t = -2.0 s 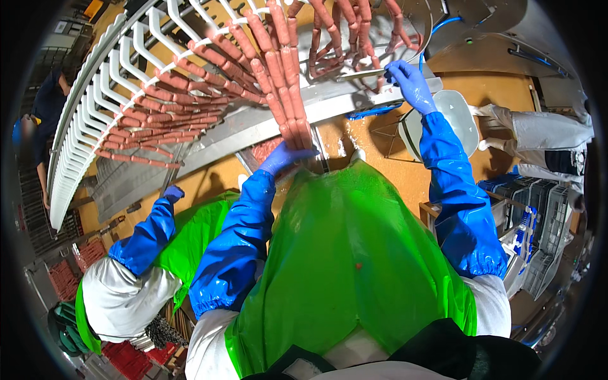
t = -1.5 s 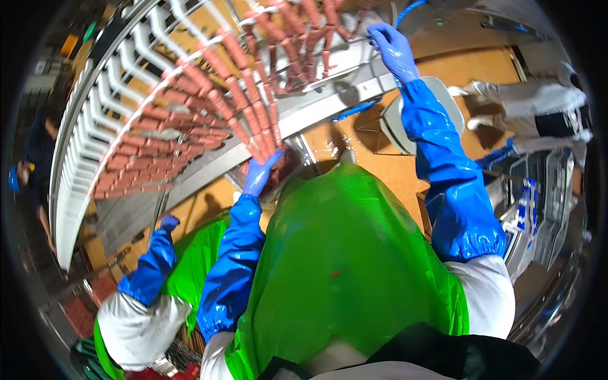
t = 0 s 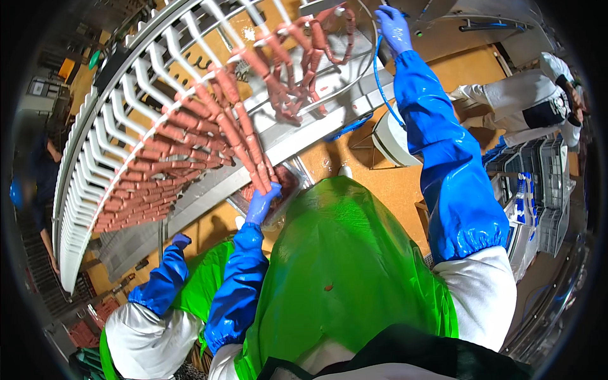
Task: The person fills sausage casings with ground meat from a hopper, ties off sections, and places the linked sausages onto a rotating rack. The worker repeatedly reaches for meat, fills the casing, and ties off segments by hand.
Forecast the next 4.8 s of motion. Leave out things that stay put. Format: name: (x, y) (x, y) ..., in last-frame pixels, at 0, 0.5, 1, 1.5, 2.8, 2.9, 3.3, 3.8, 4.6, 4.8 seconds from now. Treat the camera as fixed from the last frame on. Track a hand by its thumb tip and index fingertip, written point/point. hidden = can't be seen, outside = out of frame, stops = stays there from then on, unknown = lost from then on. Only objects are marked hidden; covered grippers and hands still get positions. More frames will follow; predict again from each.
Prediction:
string of linked pink sausages: (237, 138) (236, 147) (237, 150) (235, 134) (215, 129) (216, 122) (224, 123) (222, 127) (214, 126) (215, 124)
left hand: (279, 188)/(278, 187) (281, 189)/(283, 186) (277, 165)/(286, 167) (246, 149)/(250, 152) (231, 115)/(231, 124) (232, 114)/(233, 123) (254, 126)/(258, 116) (247, 136)/(250, 123) (233, 114)/(237, 128) (234, 114)/(238, 131)
right hand: (379, 11)/(380, 8) (367, 13)/(370, 8) (300, 180)/(293, 164) (285, 180)/(276, 173) (298, 142)/(310, 161) (296, 150)/(307, 165) (278, 145)/(280, 158) (273, 147)/(278, 160) (267, 151)/(270, 163) (267, 152)/(268, 162)

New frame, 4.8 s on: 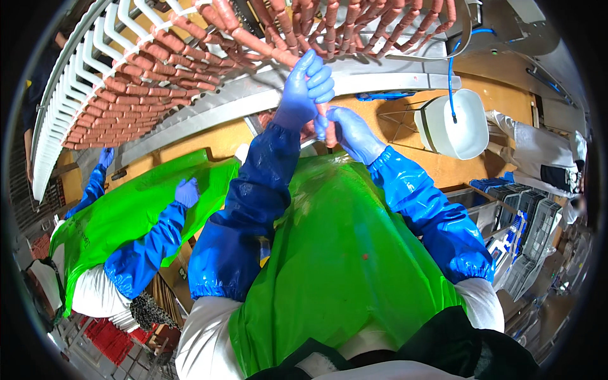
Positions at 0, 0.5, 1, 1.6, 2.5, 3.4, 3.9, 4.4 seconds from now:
string of linked pink sausages: (275, 54) (274, 58) (284, 50) (258, 71) (233, 79) (355, 1) outside outside
left hand: (306, 53)/(305, 74) (301, 55)/(300, 78) (296, 54)/(295, 77) (286, 79)/(297, 78) (249, 79)/(259, 81) (324, 24)/(332, 29) (319, 36)/(316, 37) outside
right hand: (324, 112)/(320, 123) (321, 110)/(322, 127) (328, 106)/(326, 131) (322, 99)/(323, 119) (325, 111)/(323, 102) (367, 29)/(360, 41) (337, 26)/(327, 30) (360, 4)/(356, 3)

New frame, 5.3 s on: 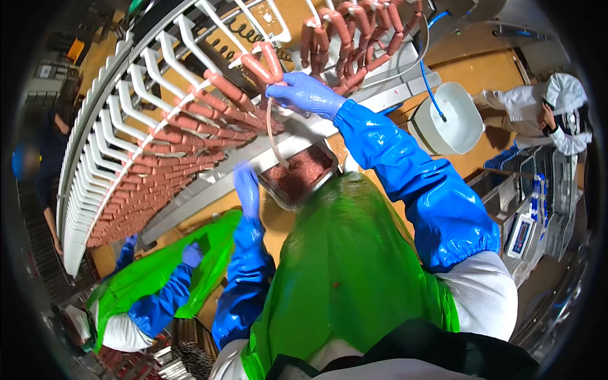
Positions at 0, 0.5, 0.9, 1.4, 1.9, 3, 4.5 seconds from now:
string of linked pink sausages: (264, 74) (264, 81) (247, 81) (221, 110) stops
string of linked pink sausages: (347, 43) (347, 43) (347, 43) (318, 56) (313, 65) (332, 21) (309, 74)
left hand: (250, 170)/(251, 165) (275, 126)/(276, 122) (266, 106)/(261, 108) (302, 59)/(284, 47) (311, 70)/(315, 77) (289, 80)/(286, 81) (329, 115)/(313, 107)
right hand: (269, 98)/(272, 104) (275, 82)/(268, 87) (258, 100)/(260, 99) (327, 95)/(327, 101) (335, 95)/(320, 117) (313, 96)/(302, 62) (298, 105)/(316, 116)

